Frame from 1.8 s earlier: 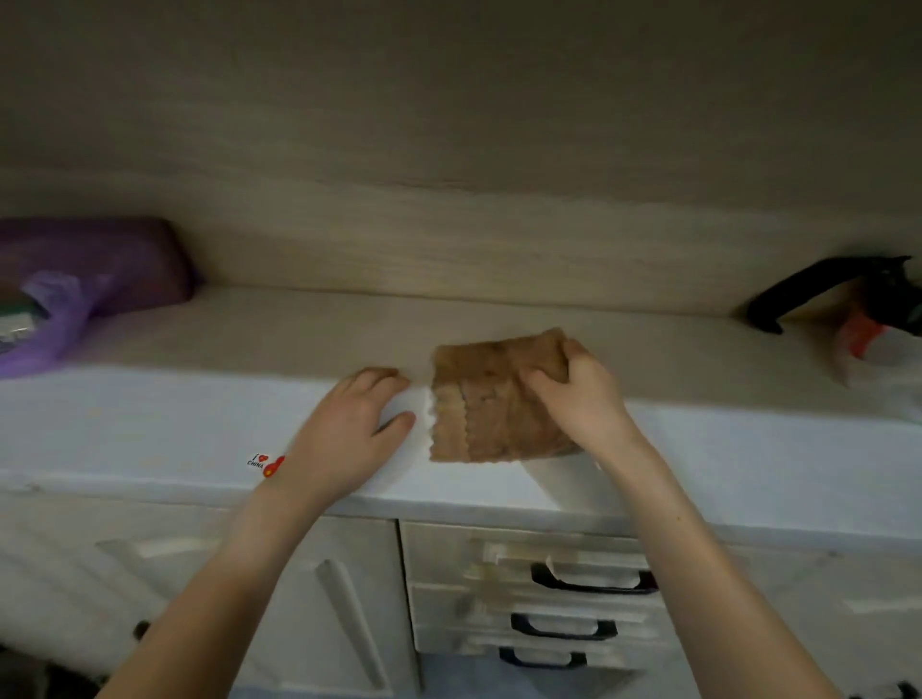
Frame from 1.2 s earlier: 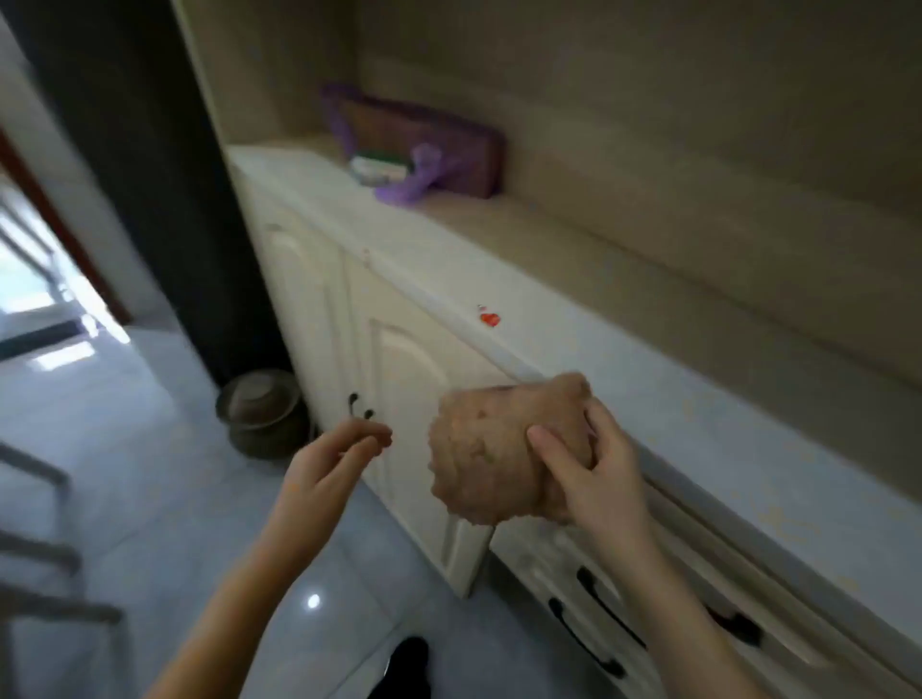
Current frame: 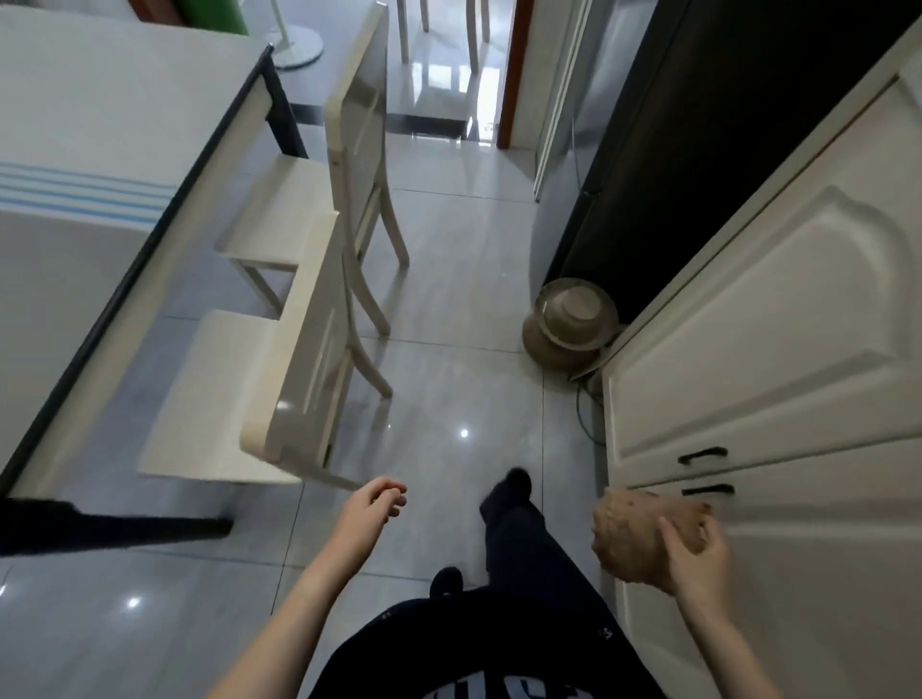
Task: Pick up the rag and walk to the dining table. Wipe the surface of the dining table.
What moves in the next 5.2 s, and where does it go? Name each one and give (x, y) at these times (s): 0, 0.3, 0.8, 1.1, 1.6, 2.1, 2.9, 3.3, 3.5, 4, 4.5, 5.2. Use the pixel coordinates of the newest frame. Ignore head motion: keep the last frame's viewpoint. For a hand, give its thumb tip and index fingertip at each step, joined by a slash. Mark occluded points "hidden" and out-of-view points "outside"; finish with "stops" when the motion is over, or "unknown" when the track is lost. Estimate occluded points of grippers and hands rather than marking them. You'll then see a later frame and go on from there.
brown rag: (647, 538) (626, 366) (564, 199) (552, 124) (484, 21) outside outside outside outside outside outside (135, 43)
left hand: (400, 494)/(408, 498) (413, 397)/(422, 400) (416, 247)/(427, 245) (425, 136)/(434, 135) (405, 105)/(412, 104) (421, 10)/(428, 8) outside outside outside outside (187, 34)/(191, 52) (212, 64)/(210, 82)
right hand: (661, 522)/(678, 510) (631, 362)/(645, 352) (571, 207)/(576, 200) (564, 134)/(576, 132) (492, 29)/(492, 23) outside outside outside outside outside outside (168, 54)/(163, 69)

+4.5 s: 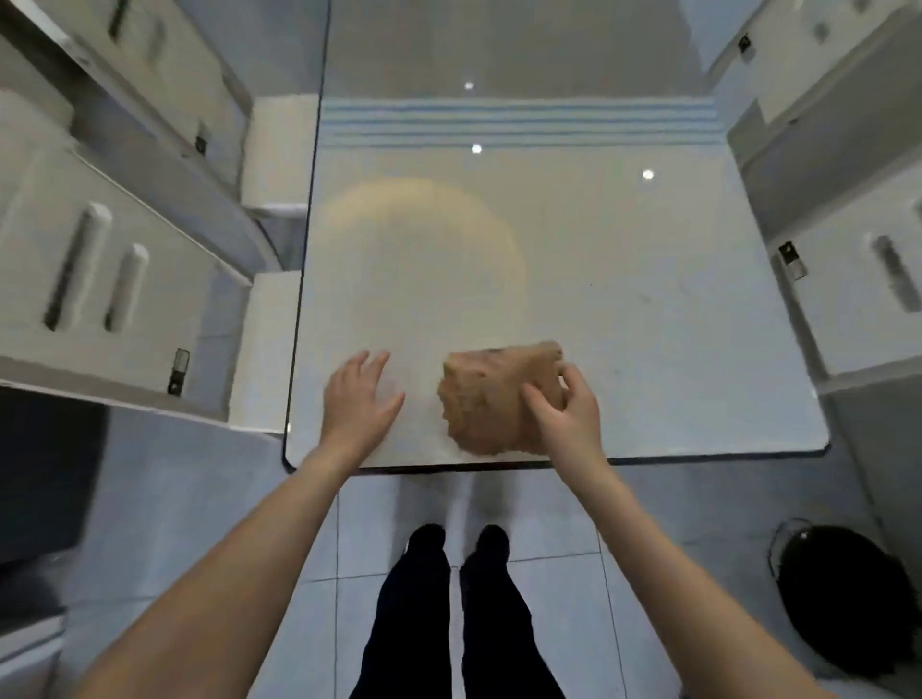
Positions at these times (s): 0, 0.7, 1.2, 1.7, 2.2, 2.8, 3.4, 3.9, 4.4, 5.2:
brown rag: (501, 399) (482, 356) (460, 360) (439, 300) (438, 345) (455, 233) (421, 422) (438, 268) (426, 417) (446, 212)
left hand: (400, 394)/(381, 359) (363, 373)/(358, 340) (357, 370)/(356, 338) stops
right hand: (527, 389)/(532, 382) (445, 379)/(431, 336) (426, 380)/(424, 333) (397, 302)/(417, 264) (396, 344)/(416, 307) (418, 228)/(434, 201) (385, 425)/(395, 386) (399, 266)/(419, 237) (384, 425)/(393, 380) (408, 210)/(428, 181)

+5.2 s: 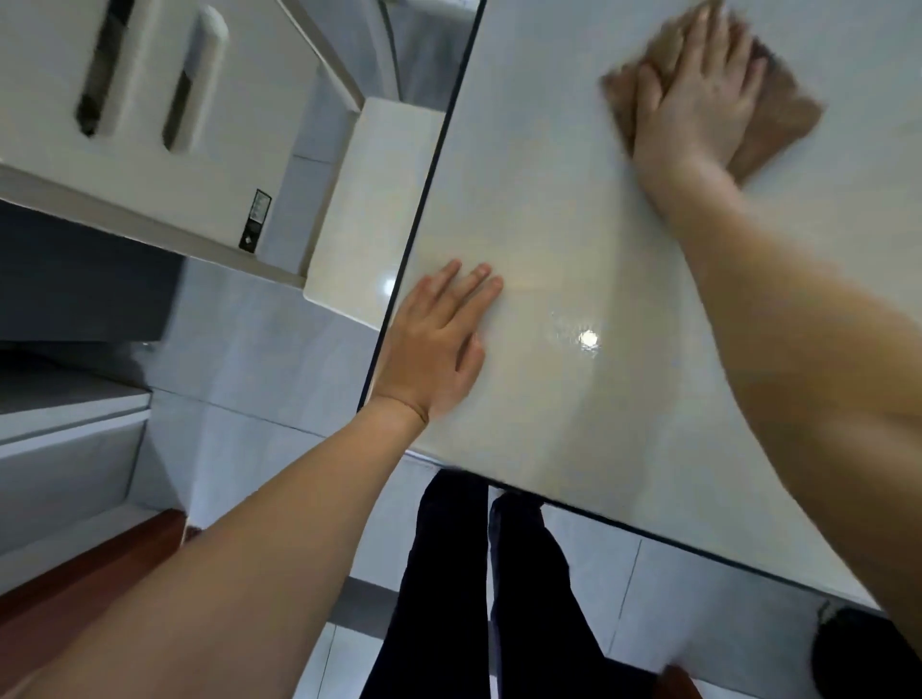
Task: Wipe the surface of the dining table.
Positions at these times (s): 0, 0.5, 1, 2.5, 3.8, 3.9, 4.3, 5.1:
brown rag: (710, 98) (697, 26) outside (848, 31) (671, 460) (701, 379) (907, 105) (739, 446)
left hand: (471, 332)/(492, 282) (471, 334)/(492, 284) (471, 336)/(494, 283) (476, 332)/(493, 286) (478, 334)/(487, 287) (476, 334)/(487, 287) (474, 336)/(487, 286) (696, 316)/(716, 252)
right hand: (646, 77)/(703, 21) (630, 3)/outside outside (785, 2)/outside (638, 510)/(600, 453) (664, 415)/(634, 352) (828, 94)/(865, 33) (674, 437)/(699, 377)

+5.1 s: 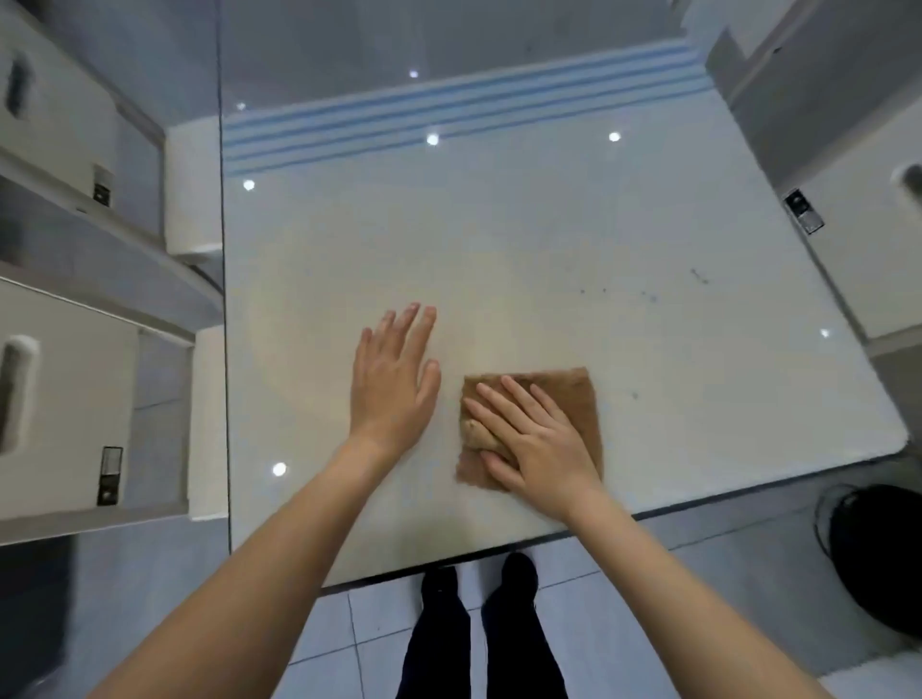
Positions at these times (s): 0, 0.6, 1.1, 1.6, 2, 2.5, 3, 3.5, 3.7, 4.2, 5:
brown rag: (530, 431) (572, 447) (563, 147) (655, 442) (577, 144) (545, 205) (613, 268) (658, 184) (663, 194) (715, 335) (724, 225)
left hand: (429, 362)/(425, 317) (504, 313)/(502, 278) (500, 313)/(500, 274) (500, 311)/(500, 275) (497, 308)/(497, 275) (499, 312)/(498, 275) stops
right hand: (488, 451)/(476, 399) (539, 479)/(515, 422) (530, 162)/(519, 135) (647, 482)/(599, 460) (542, 160)/(528, 131) (531, 235)/(498, 213) (576, 293)/(561, 255) (624, 197)/(611, 165) (625, 201)/(623, 170) (678, 356)/(662, 313) (683, 242)/(676, 206)

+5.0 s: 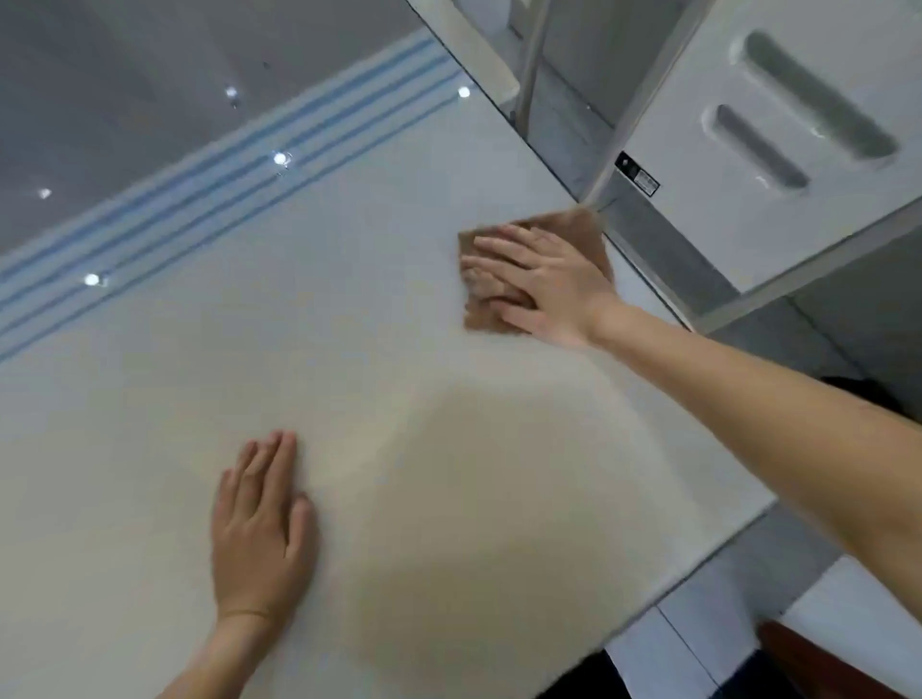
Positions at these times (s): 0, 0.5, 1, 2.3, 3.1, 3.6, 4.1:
brown rag: (534, 271) (504, 216) (586, 294) (467, 177) (462, 148) (527, 520) (527, 529)
right hand: (496, 307)/(476, 261) (454, 234)/(450, 193) (531, 303)/(535, 254) (414, 173)/(439, 136) (410, 162)/(420, 126) (480, 567)/(463, 501) (558, 491)/(590, 481)

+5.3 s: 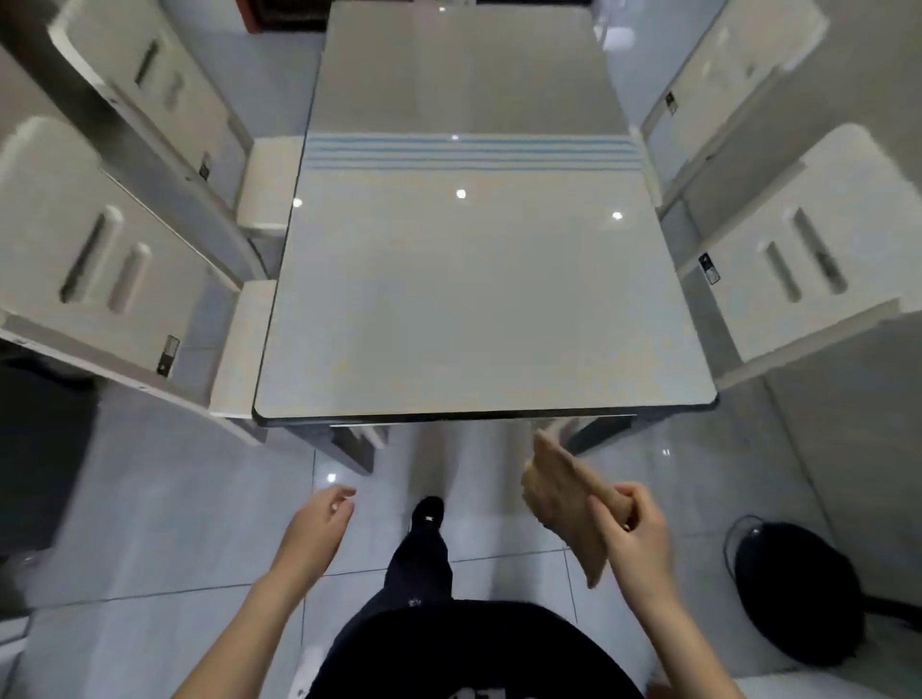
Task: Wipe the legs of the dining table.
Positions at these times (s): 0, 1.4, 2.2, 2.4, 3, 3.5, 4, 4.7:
brown rag: (571, 500) (648, 426) (613, 437) (638, 411) (669, 408) (643, 416) (626, 426) (607, 432)
left hand: (349, 502)/(356, 495) (625, 415)/(635, 404) (621, 414)/(630, 400) (619, 412)/(629, 398) (619, 411)/(627, 394) (612, 408)/(625, 393) (614, 415)/(625, 390) (622, 421)/(626, 391)
right hand: (590, 502)/(600, 504) (676, 417)/(688, 418) (640, 435)/(646, 423) (672, 417)/(680, 403) (694, 419)/(692, 407) (654, 417)/(677, 410) (648, 429)/(661, 417) (641, 439)/(636, 424)

